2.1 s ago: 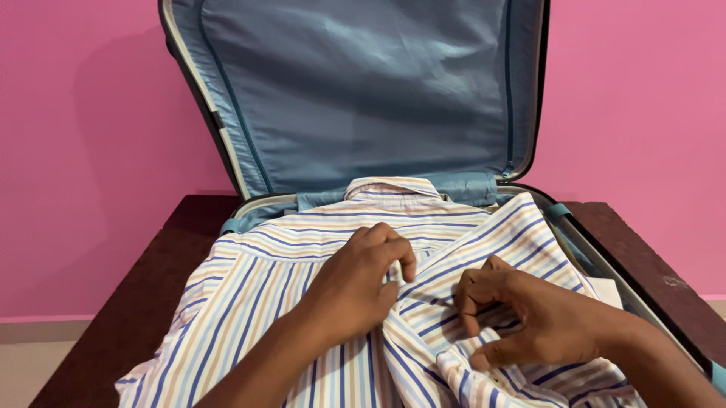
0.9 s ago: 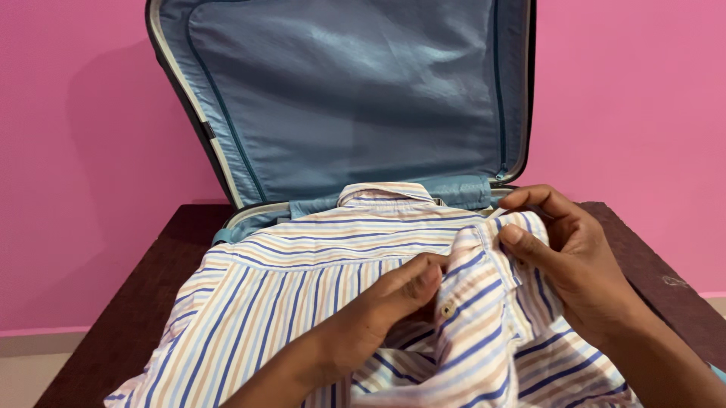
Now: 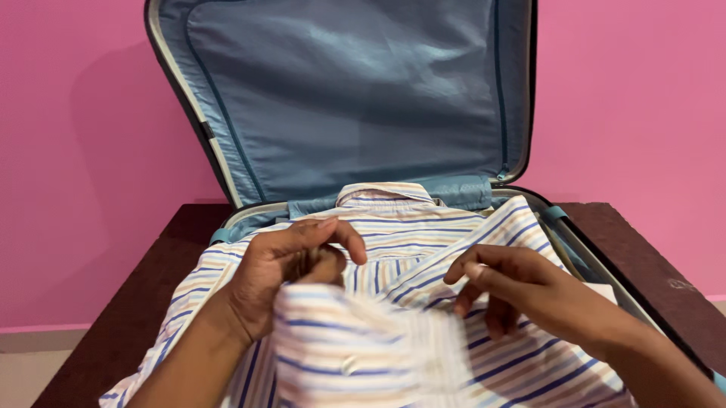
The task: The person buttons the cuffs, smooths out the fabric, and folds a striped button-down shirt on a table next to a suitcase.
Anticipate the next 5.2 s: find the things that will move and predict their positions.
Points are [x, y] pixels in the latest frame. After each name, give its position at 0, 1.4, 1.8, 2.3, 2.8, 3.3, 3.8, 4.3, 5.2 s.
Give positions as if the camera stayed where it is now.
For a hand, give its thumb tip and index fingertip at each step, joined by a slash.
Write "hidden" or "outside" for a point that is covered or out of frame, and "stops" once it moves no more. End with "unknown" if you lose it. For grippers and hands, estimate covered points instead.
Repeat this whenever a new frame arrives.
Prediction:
striped button-down shirt: [369, 334] [367, 347] [365, 343] [369, 341] [367, 347] [373, 348] [370, 348] [371, 352] [362, 352]
left hand: [330, 224]/[356, 263] [390, 306]/[368, 314] [384, 302]/[368, 311] [385, 302]/[365, 311] [384, 302]/[369, 308] [393, 310]/[370, 312] [391, 310]/[368, 311] [387, 311]/[365, 311] [377, 310]/[357, 312]
right hand: [469, 267]/[455, 281] [437, 340]/[435, 339] [445, 337]/[452, 340] [449, 311]/[463, 318] [436, 327]/[451, 324] [424, 324]/[456, 324] [424, 320]/[452, 322] [417, 319]/[449, 323] [408, 328]/[433, 326]

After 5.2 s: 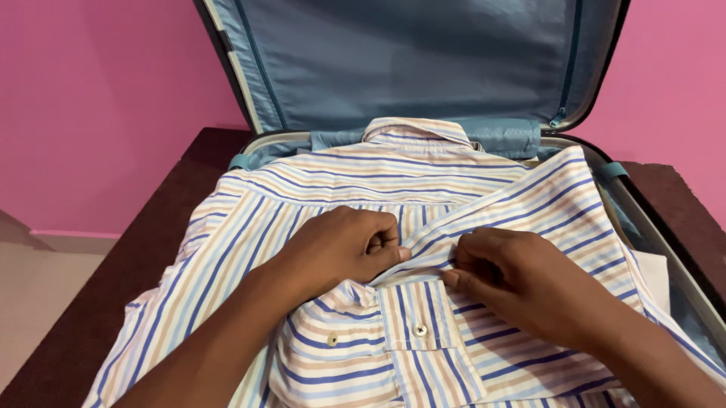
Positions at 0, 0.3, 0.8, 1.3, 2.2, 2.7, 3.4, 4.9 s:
striped button-down shirt: [386, 297] [386, 306] [383, 304] [391, 302] [398, 294] [397, 290] [404, 287] [439, 280]
left hand: [406, 256]/[383, 256] [401, 233]/[384, 239] [409, 244]/[396, 238] [399, 226]/[391, 239] [426, 194]/[444, 202] [408, 159]/[407, 142] [420, 194]/[426, 229] [437, 223]/[429, 254]
right hand: [439, 278]/[466, 279] [432, 260]/[441, 262] [433, 264]/[437, 268] [455, 309]/[458, 290] [669, 151]/[610, 143] [566, 220]/[520, 197] [531, 256]/[538, 294] [694, 203]/[604, 154]

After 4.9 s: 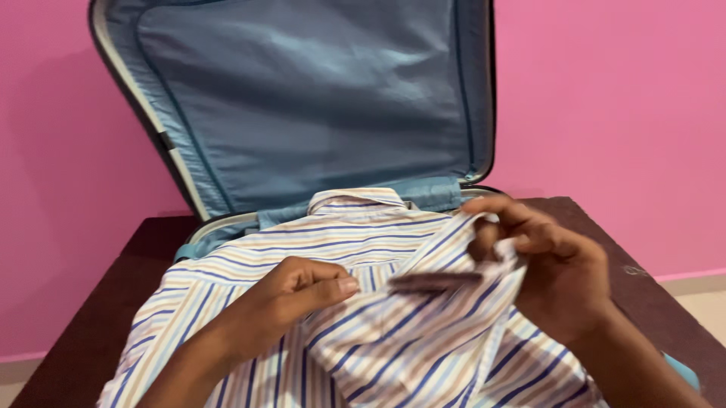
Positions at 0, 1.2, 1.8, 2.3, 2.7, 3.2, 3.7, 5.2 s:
striped button-down shirt: [363, 340] [363, 335] [354, 335] [348, 338] [345, 345] [344, 343] [334, 365] [331, 352]
left hand: [356, 288]/[356, 316] [354, 320]/[326, 325] [336, 302]/[331, 287] [343, 302]/[335, 304] [336, 304]/[331, 299] [323, 307]/[320, 301] [349, 355]/[358, 332] [329, 271]/[320, 303]
right hand: [528, 244]/[469, 212] [452, 256]/[462, 232] [413, 292]/[406, 255] [391, 294]/[381, 273] [390, 279]/[399, 274] [396, 270]/[405, 260] [381, 323]/[380, 312] [455, 374]/[449, 357]

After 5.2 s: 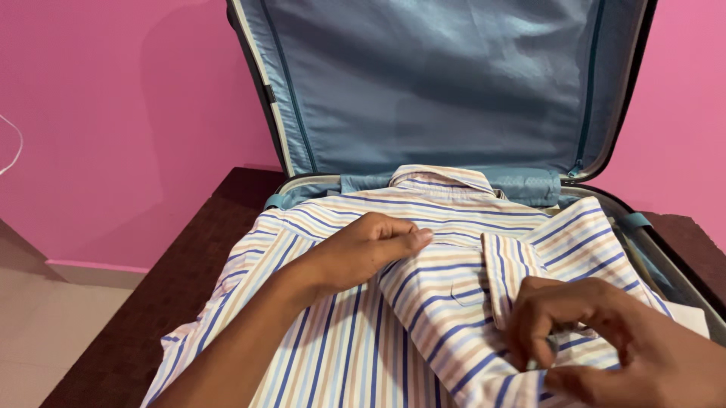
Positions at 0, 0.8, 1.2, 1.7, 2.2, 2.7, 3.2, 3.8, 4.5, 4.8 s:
striped button-down shirt: [420, 323] [423, 322] [429, 325] [428, 300] [436, 301] [429, 313] [427, 319] [426, 319] [418, 319] [420, 321]
left hand: [432, 241]/[414, 271] [426, 252]/[394, 273] [459, 272]/[445, 263] outside/[525, 392] outside/[551, 380] [527, 341]/[544, 289] [442, 258]/[420, 270] [418, 197]/[426, 207] [413, 228]/[412, 251] [438, 256]/[447, 270]
right hand: [558, 381]/[554, 361] [514, 407]/[500, 399] [540, 280]/[558, 270] [564, 247]/[576, 247] [559, 290]/[560, 241] [574, 249]/[595, 209] [631, 211]/[595, 210] [536, 256]/[540, 223] [543, 248]/[572, 223] [553, 246]/[572, 213]

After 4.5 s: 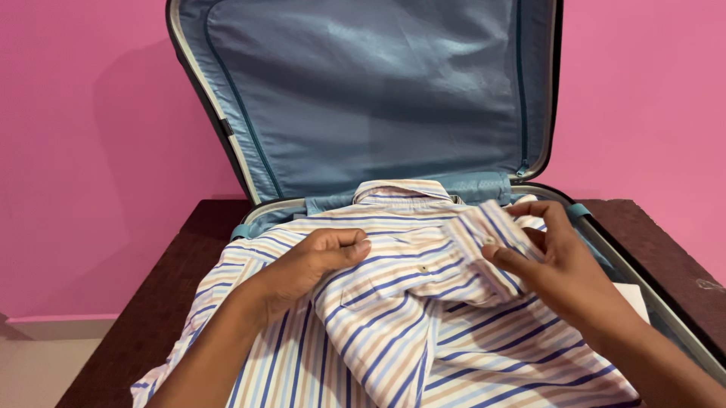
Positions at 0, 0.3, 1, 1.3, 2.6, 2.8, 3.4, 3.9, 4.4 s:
striped button-down shirt: [386, 331] [388, 333] [395, 332] [395, 337] [392, 332] [394, 342] [392, 340] [415, 338] [422, 353]
left hand: [369, 245]/[373, 266] [395, 268]/[408, 280] [381, 280]/[370, 287] [394, 283]/[365, 289] [312, 267]/[296, 271] [312, 269]/[308, 262] [494, 216]/[471, 193] [473, 197]/[462, 205] [483, 227]/[464, 216]
right hand: [492, 248]/[516, 221] [501, 245]/[517, 211] [497, 294]/[516, 278] [532, 257]/[535, 238] [499, 282]/[513, 227] [487, 268]/[494, 229] [517, 234]/[505, 193] [488, 247]/[510, 197] [505, 272]/[506, 223]

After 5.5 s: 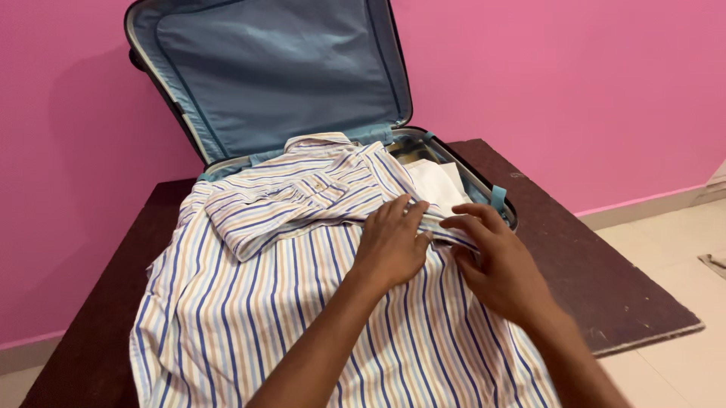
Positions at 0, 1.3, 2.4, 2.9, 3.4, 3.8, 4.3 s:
left hand: [431, 234]/[423, 201] [463, 306]/[427, 252] [419, 279]/[407, 250] [476, 358]/[433, 350] [468, 361]/[489, 366] [460, 354]/[463, 357] [473, 376]/[462, 373]
right hand: [453, 252]/[445, 228] [492, 378]/[506, 351] [481, 378]/[485, 365] [512, 402]/outside outside/[519, 401] outside outside

